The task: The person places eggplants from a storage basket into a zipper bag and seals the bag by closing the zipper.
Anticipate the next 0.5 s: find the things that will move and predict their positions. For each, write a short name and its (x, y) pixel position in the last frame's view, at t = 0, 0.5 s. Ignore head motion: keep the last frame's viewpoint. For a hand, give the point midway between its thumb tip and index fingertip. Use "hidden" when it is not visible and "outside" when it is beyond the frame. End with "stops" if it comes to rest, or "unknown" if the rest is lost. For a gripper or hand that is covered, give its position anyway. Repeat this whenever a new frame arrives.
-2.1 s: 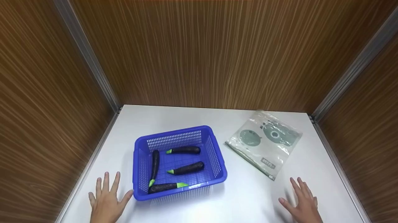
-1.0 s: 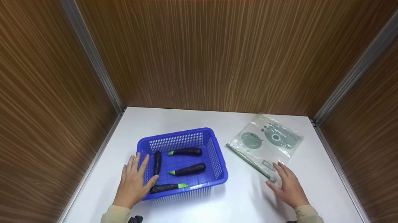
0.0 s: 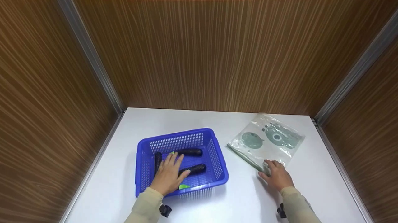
left hand: (189, 161) (197, 166)

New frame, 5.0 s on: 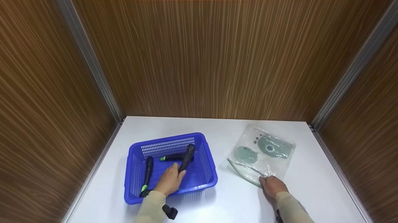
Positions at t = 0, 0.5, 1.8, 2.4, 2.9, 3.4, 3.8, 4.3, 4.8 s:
dark purple eggplant: (186, 160) (208, 159) (243, 181) (240, 184) (242, 182) (243, 179) (244, 178) (249, 175) (249, 170)
left hand: (186, 169) (208, 169) (239, 186) (237, 188) (237, 186) (240, 183) (242, 180) (247, 179) (247, 173)
right hand: (265, 179) (269, 175) (266, 176) (265, 171) stops

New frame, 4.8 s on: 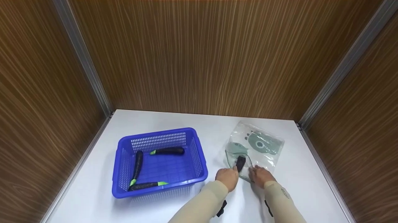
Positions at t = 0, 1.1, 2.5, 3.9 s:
dark purple eggplant: (239, 165) (233, 153) (232, 146) (234, 149)
left hand: (237, 169) (235, 162) (229, 160) (232, 165)

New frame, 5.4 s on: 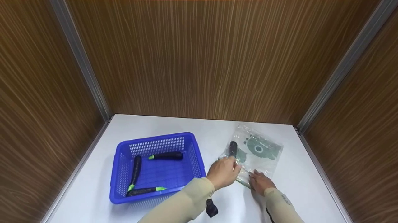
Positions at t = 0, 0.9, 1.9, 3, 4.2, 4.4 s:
left hand: (241, 165) (194, 141) (149, 140) (139, 145) (139, 154) (142, 158)

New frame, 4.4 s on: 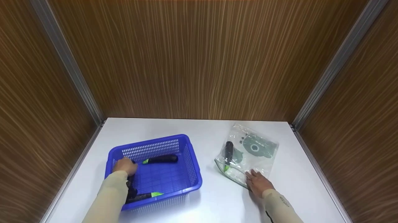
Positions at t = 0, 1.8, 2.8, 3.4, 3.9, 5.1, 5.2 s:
dark purple eggplant: (131, 176) (130, 175) (130, 174) (131, 173) (130, 172) (139, 164) (141, 164)
left hand: (135, 163) (131, 170) (137, 174) (136, 173) (135, 170) (141, 165) (142, 165)

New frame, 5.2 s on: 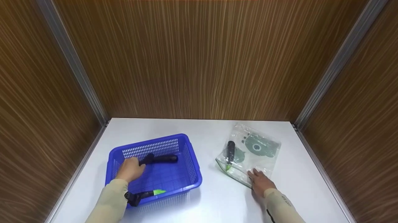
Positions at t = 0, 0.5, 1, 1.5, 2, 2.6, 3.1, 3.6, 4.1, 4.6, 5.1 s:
dark purple eggplant: (144, 162) (147, 161) (152, 158) (161, 159) (165, 161) (172, 164) (182, 167) (186, 167) (195, 170) (205, 174) (216, 177)
left hand: (145, 164) (151, 163) (157, 161) (163, 160) (166, 161) (174, 165) (184, 168) (188, 168) (197, 170) (206, 177) (216, 180)

